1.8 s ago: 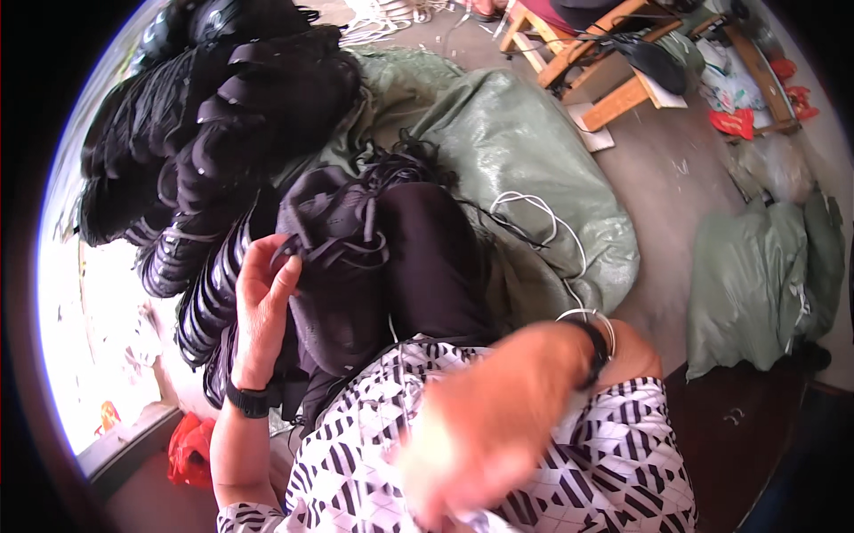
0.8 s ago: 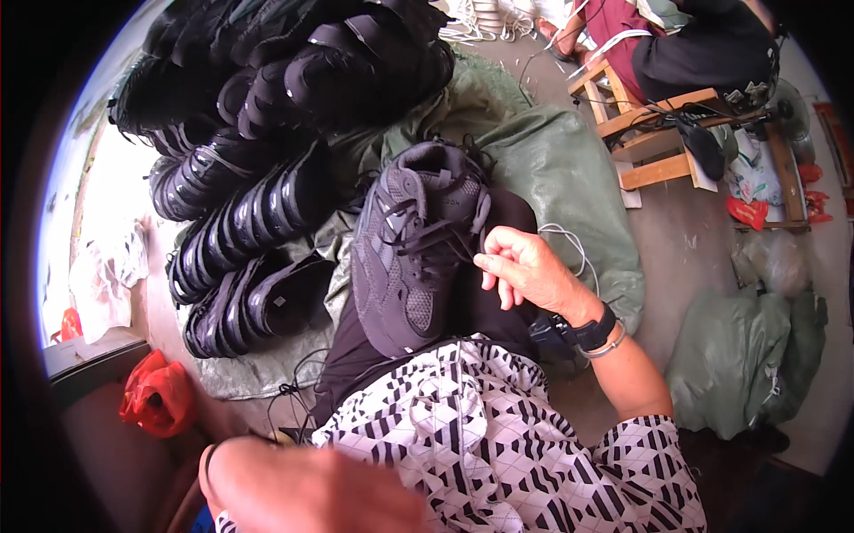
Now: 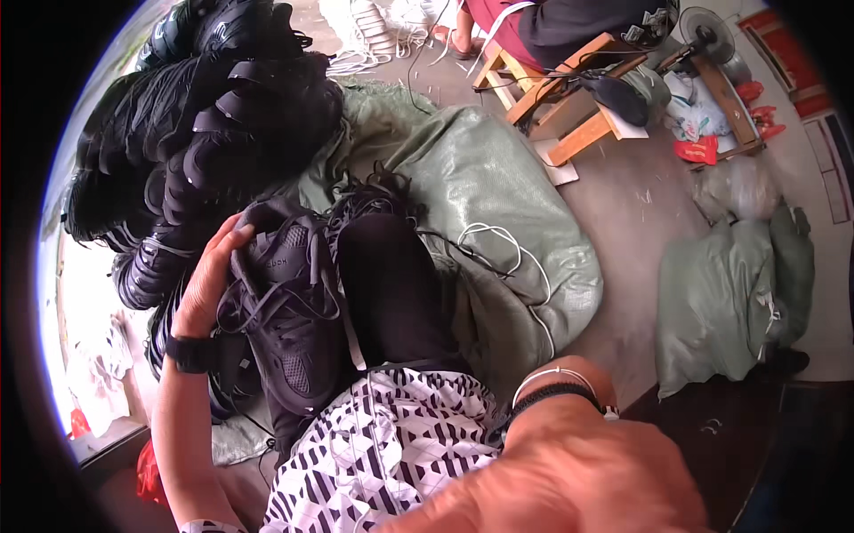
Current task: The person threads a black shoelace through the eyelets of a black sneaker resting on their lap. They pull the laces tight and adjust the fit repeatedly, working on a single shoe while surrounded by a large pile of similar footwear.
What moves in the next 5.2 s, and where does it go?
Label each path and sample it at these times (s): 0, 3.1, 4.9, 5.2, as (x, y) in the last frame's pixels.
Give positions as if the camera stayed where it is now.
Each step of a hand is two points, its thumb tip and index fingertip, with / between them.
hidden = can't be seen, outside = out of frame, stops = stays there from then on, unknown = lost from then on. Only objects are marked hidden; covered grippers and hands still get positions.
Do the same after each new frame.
black sneaker upper with white logo: hidden (302, 293) (323, 295) (329, 273)
left hand: (245, 224)/(260, 206) (227, 259)/(250, 250) (328, 284)/(314, 213) (334, 292)/(316, 212)
right hand: outside (309, 210)/(303, 199) (358, 275)/(355, 266) (521, 171)/(508, 172)

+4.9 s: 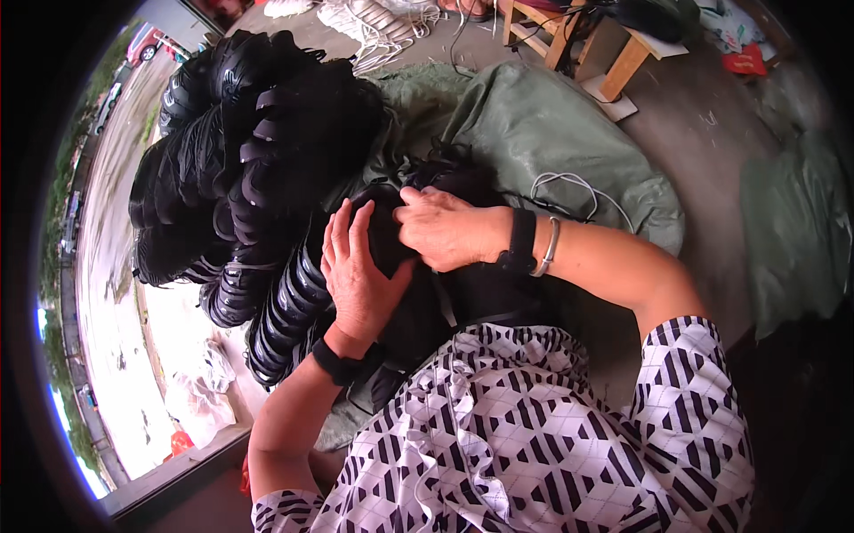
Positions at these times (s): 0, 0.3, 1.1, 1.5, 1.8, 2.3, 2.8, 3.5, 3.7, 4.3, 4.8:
black sneaker upper with white logo: (398, 273) (398, 252) (388, 244) (385, 246) (383, 248) (385, 262) (385, 262) (385, 262) (385, 262) (383, 265) (391, 259)
black shoelace: (554, 208) (554, 208) (554, 208) (536, 201) (544, 214) (560, 164) (440, 224) (411, 302) (426, 278) (415, 257) (425, 289)
left hand: (401, 262)/(369, 202) (408, 268)/(370, 200) (413, 289)/(414, 245) unknown
right hand: (428, 247)/(424, 240) (560, 110)/(548, 115) (544, 135)/(550, 146) (533, 189)/(543, 206) (540, 182)/(543, 191) (595, 37)/(548, 45) (590, 139)/(591, 155) (412, 316)/(399, 303) (459, 255)/(462, 264) (414, 212)/(412, 218) (434, 271)/(439, 271)

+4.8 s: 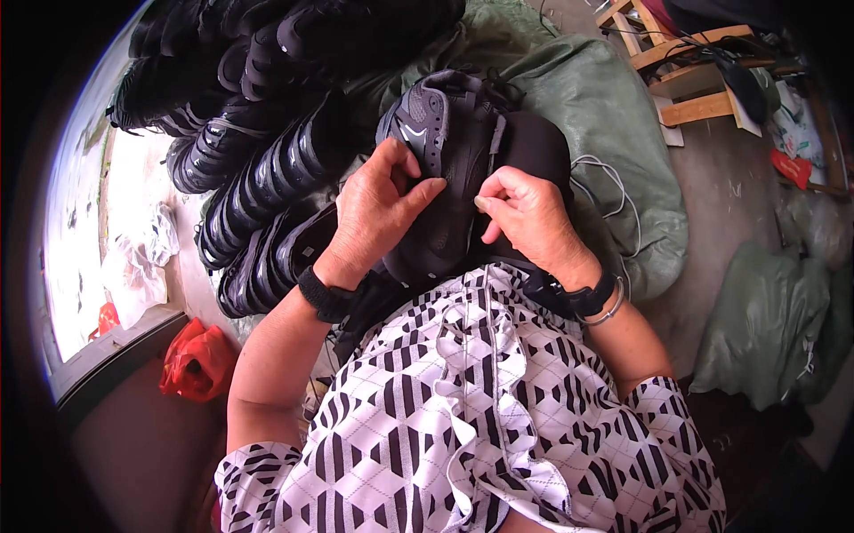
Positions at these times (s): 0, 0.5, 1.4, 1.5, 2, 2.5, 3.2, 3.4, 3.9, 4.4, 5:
black sneaker upper with white logo: (443, 171) (442, 168) (441, 174) (444, 175) (444, 176) (445, 177) (437, 171) (436, 164) (421, 179) stops
black shoelace: (470, 220) (472, 220) (470, 215) (472, 218) (473, 218) (472, 215) (456, 200) (455, 196) (433, 189) (435, 188) (441, 198)
left hand: (433, 186)/(406, 180) (433, 189)/(409, 181) (427, 193)/(411, 182) (429, 196)/(414, 186) (429, 195)/(414, 184) (429, 196)/(413, 187) (423, 206)/(425, 185) (426, 208)/(440, 191) (248, 142)/(266, 145) (108, 265)/(110, 264) (89, 367)/(91, 372)
right hand: (480, 203)/(485, 205) (475, 200)/(479, 203) (468, 194)/(473, 196) (471, 198)/(475, 200) (471, 204)/(478, 194) (472, 199)/(476, 199) (465, 197)/(461, 203) (467, 202)/(465, 205) (561, 256)/(570, 260) (761, 211)/(760, 192) (781, 321)/(774, 314)

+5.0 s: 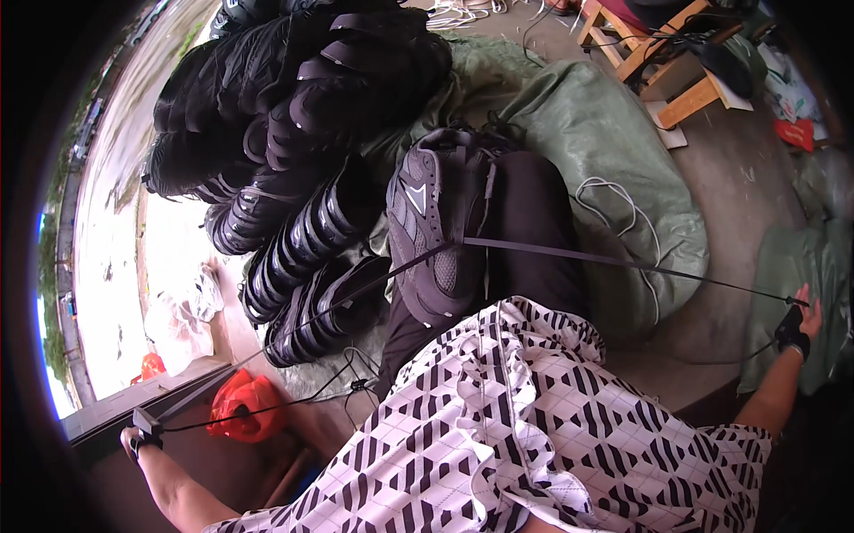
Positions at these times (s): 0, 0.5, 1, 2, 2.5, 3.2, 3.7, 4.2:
black sneaker upper with white logo: (438, 227) (438, 227) (438, 227) (443, 220) (444, 219) (438, 214) (443, 214) (452, 203)
black shoelace: (460, 241) (463, 243) (456, 239) (485, 248) (485, 260) (473, 247) (483, 235) (489, 234)
left hand: (137, 397)/(138, 402) (146, 391)/(145, 399) (196, 296)/(194, 278) (467, 229)/(466, 237) (468, 231)/(468, 234) (473, 245)/(466, 241) (473, 250)/(472, 243) (468, 235)/(471, 228)
right hand: (816, 296)/(809, 291) (827, 298)/(826, 291) (713, 224)/(716, 210) (489, 241)/(490, 238) (482, 254)/(482, 261) (480, 253)/(475, 256) (482, 246)/(488, 226) (492, 262)/(487, 240)

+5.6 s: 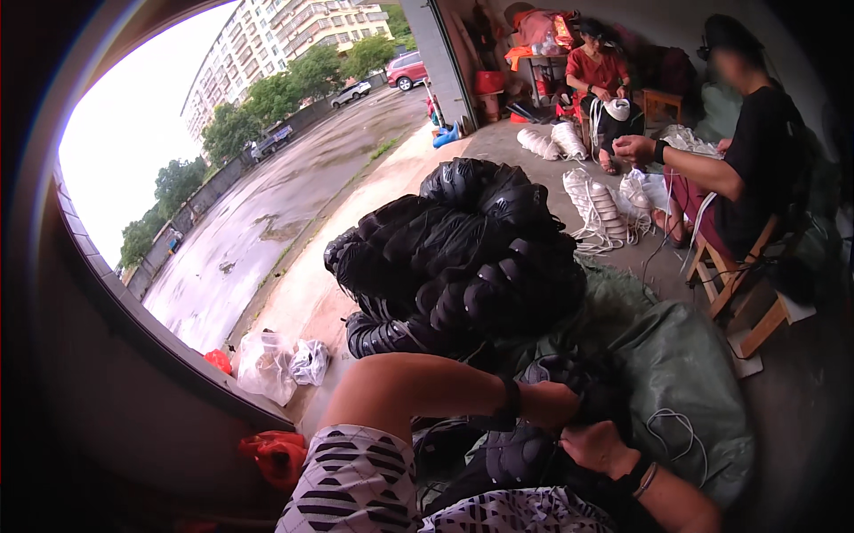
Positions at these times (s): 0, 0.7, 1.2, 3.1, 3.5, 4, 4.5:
black shoelace: (558, 437) (641, 425) (570, 431) (534, 421) (539, 425) (535, 427) (570, 373)
left hand: (554, 422)/(553, 413) (526, 415)/(538, 410) (528, 414)/(528, 412) (526, 430)/(519, 422) (530, 431)/(536, 411) (527, 438)/(527, 425) (558, 387)/(562, 373)
right hand: (559, 446)/(567, 440) (773, 376)/(765, 379) (602, 382)/(597, 386) (540, 419)/(537, 429) (540, 423)/(537, 429) (539, 430)/(537, 438) (582, 363)/(583, 358)

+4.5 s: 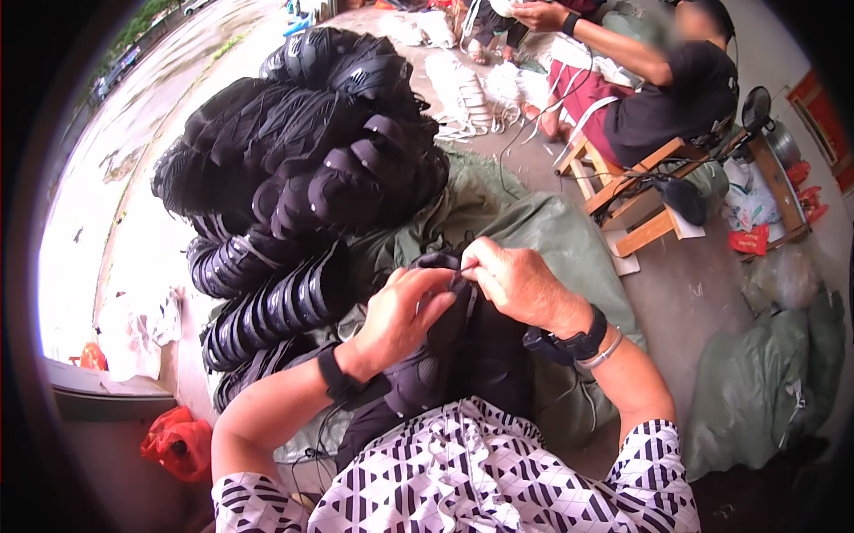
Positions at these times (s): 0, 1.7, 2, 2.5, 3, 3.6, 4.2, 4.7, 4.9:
black shoelace: (460, 280) (567, 303) (546, 308) (457, 326) (455, 338) (458, 336) (459, 348) (480, 281) (479, 283)
left hand: (447, 297)/(449, 280) (505, 309)/(512, 314) (491, 308)/(488, 321) (413, 356)/(403, 346) (404, 343)/(392, 346) (403, 355)/(415, 346) (412, 382)/(416, 371) (421, 391)/(427, 378) (420, 388)/(423, 377)

